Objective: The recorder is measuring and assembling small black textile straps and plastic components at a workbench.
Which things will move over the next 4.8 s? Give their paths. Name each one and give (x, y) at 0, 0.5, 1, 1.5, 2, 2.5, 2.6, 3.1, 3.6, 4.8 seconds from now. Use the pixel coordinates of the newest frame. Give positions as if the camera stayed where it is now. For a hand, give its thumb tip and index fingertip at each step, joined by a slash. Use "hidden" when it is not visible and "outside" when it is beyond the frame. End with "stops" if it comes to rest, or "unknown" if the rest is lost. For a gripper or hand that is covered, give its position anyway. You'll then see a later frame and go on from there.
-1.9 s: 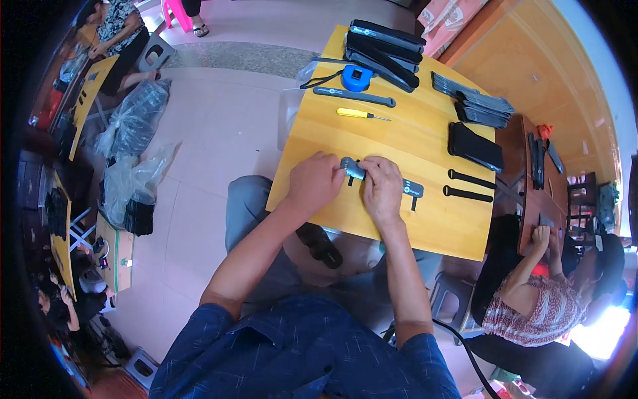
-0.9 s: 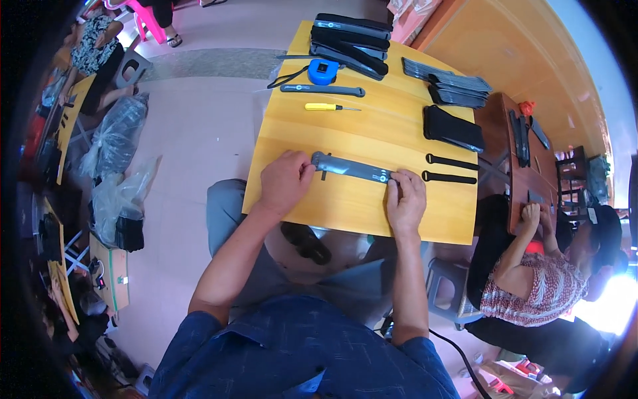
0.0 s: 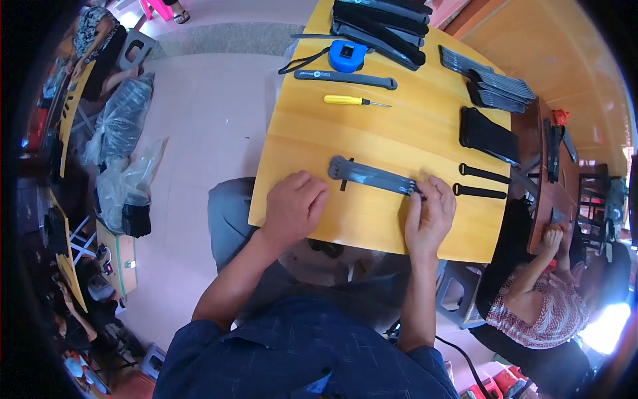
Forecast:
black and gray hook-and-loop strap with buckle: (480, 193) (480, 193) (480, 193) (480, 193) (484, 195) (460, 240) (453, 243) (380, 265) (369, 227) (376, 188)
left hand: (322, 192)/(323, 190) (323, 197)/(324, 193) (334, 212)/(337, 190) (340, 210)/(333, 154) (335, 215)/(333, 168) (348, 276)/(358, 252) (351, 276)/(362, 254) (369, 269)/(371, 257) (326, 212)/(329, 216) (329, 177)/(320, 179)
right hand: (415, 195)/(420, 185) (348, 214)/(357, 185) (350, 210)/(367, 176) (369, 205)/(407, 174) (429, 196)/(458, 179) (412, 248)/(437, 226) (413, 251)/(428, 231) (384, 262)/(386, 257) (409, 240)/(409, 236) (424, 198)/(424, 199)

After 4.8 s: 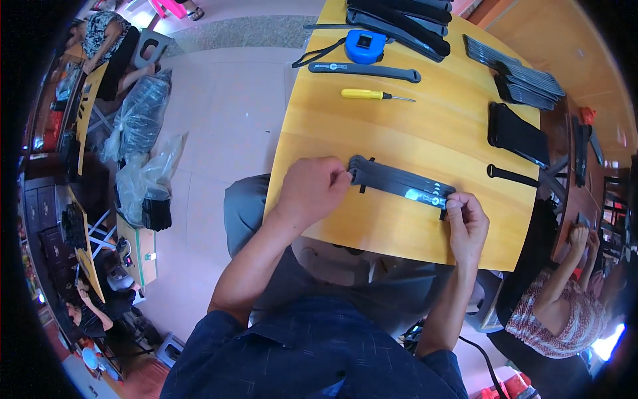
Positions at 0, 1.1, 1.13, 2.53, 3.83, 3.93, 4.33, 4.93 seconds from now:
black and gray hook-and-loop strap with buckle: (399, 189) (400, 187) (400, 187) (399, 186) (403, 178) (403, 179) (400, 177) (396, 170)
left hand: (348, 176)/(339, 177) (346, 176)/(337, 180) (347, 176)/(337, 180) (346, 173)/(335, 176) (353, 165)/(342, 165) (353, 165)/(343, 165) (352, 163)/(342, 163) (331, 145)/(318, 150)
right hand: (450, 200)/(449, 201) (449, 199)/(448, 201) (449, 199)/(448, 201) (447, 193)/(447, 196) (450, 181)/(451, 183) (451, 181)/(451, 183) (451, 180)/(451, 182) (441, 175)/(440, 176)

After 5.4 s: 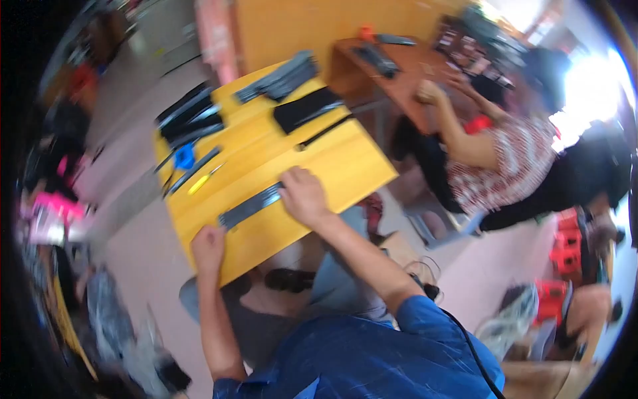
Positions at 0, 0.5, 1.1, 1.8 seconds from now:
left hand: (220, 229)/(215, 236) (255, 241)/(234, 214) (280, 223)/(265, 190) (252, 249)/(222, 218)
right hand: (281, 193)/(284, 183) (253, 243)/(245, 208) (284, 220)/(282, 185) (280, 235)/(274, 197)

